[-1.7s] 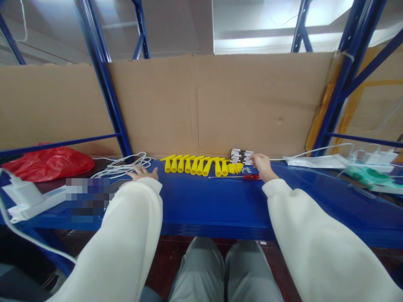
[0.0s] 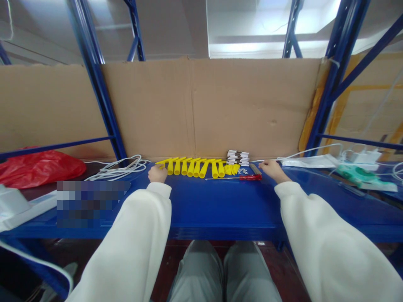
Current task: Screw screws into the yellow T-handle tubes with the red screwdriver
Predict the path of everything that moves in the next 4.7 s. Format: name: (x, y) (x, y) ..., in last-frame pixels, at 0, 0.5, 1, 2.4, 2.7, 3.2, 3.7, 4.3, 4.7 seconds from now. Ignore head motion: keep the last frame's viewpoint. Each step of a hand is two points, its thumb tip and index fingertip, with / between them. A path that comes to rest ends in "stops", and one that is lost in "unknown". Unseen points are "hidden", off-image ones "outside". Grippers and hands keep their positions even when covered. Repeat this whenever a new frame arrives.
yellow T-shaped scraper handle: (161, 165) (162, 163) (165, 155) (172, 150) (167, 143) (171, 144) (178, 155) (196, 175) (206, 187)
red-handled screwdriver: (244, 178) (244, 178) (241, 178) (259, 178) (281, 177) stops
left hand: (163, 169)/(163, 166) (160, 165)/(156, 161) (161, 159)/(159, 157) (179, 160)/(170, 147) (179, 153)/(166, 141) (181, 155)/(169, 142) (185, 160)/(175, 150) (205, 169)/(203, 163) (215, 184)/(215, 180)
right hand: (259, 167)/(260, 168) (244, 174)/(245, 174) (237, 179)/(239, 178) (260, 172)/(262, 172) (254, 166)/(260, 173) stops

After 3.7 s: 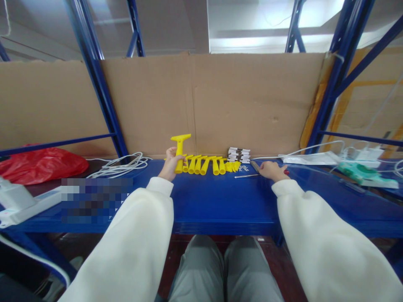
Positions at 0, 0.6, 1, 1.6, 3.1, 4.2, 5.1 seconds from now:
yellow T-shaped scraper handle: (179, 152) (198, 172) (207, 184) (206, 190) (208, 171) (213, 173) (213, 174)
silver scraper blade: hidden hidden hidden (256, 167) (256, 165) (223, 169) (225, 170)
left hand: (186, 157)/(176, 147) (206, 166)/(204, 160) (216, 180)/(216, 176) (216, 184)/(215, 181) (211, 172)/(214, 171) (216, 175)/(215, 176) (218, 175)/(225, 170)
right hand: (254, 164)/(258, 172) (254, 164)/(258, 173) (255, 164)/(259, 171) (253, 162)/(262, 168) (261, 163)/(259, 166) (227, 177)/(229, 180) (229, 182)/(232, 183)

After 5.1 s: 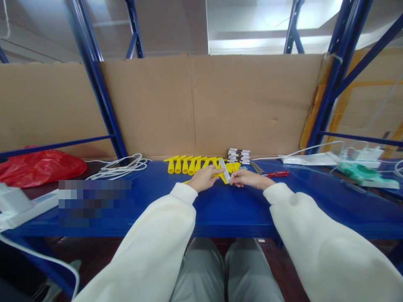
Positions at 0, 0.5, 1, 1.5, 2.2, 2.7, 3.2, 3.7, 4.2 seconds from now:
small yellow clamp plate: hidden hidden hidden hidden hidden hidden (237, 166) (244, 156) (237, 154)
right hand: (229, 183)/(232, 184) (225, 176)/(231, 179) (240, 168)/(237, 170) unknown

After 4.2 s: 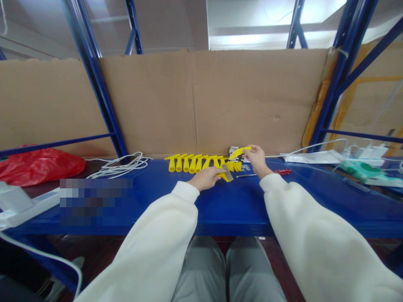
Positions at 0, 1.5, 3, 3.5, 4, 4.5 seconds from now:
small yellow clamp plate: (239, 152) (230, 165) (226, 174) (226, 171) (225, 170) (225, 174)
right hand: (242, 150)/(247, 146) (227, 159)/(231, 157) (223, 168)/(225, 161) (225, 164)/(228, 162) (222, 174)/(226, 173) (220, 176)/(227, 176)

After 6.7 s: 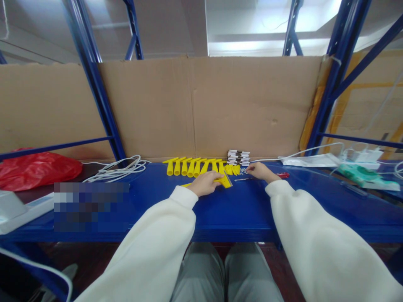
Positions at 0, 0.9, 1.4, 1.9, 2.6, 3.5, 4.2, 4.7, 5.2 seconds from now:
yellow T-shaped scraper handle: (211, 180) (207, 181) (207, 181) (208, 182) (208, 181) (206, 179) (204, 179) (201, 177) (198, 176)
small yellow clamp plate: (225, 179) (225, 181) (225, 182) (227, 184) (228, 184) (224, 180) (223, 178) (224, 176) (218, 167)
left hand: (219, 182)/(224, 178) (219, 185)/(222, 181) (219, 186)/(222, 182) (220, 187)/(224, 183) (220, 186)/(224, 183) (216, 180)/(220, 179) (214, 179)/(222, 171) (213, 175)/(221, 169) (213, 171)/(220, 164)
right hand: (247, 172)/(244, 172) (244, 174)/(241, 177) (229, 173)/(230, 175) (224, 175)/(225, 177) (225, 174)/(223, 171) (219, 180)/(219, 179) (219, 179)/(221, 178) (218, 172)/(221, 174) unknown

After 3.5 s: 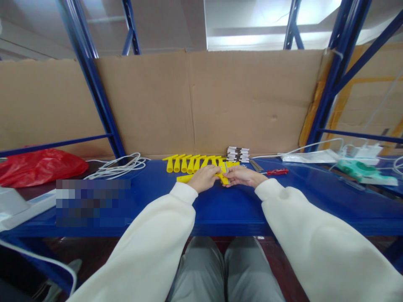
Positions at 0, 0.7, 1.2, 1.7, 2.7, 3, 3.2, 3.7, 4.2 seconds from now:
yellow T-shaped scraper handle: (205, 176) (204, 176) (200, 174) (198, 172) (198, 172) (206, 160) (209, 170) (212, 188) (211, 189)
small yellow clamp plate: (224, 176) (222, 174) (223, 172) (218, 163) (218, 164) (209, 148) (204, 146) (215, 167) (217, 169)
left hand: (216, 176)/(219, 176) (214, 176)/(222, 168) (213, 171)/(221, 165) (213, 167)/(219, 161) (215, 167)/(221, 162) (214, 151)/(214, 155) (213, 146)/(209, 152) (219, 170)/(220, 167) (220, 173)/(221, 171)

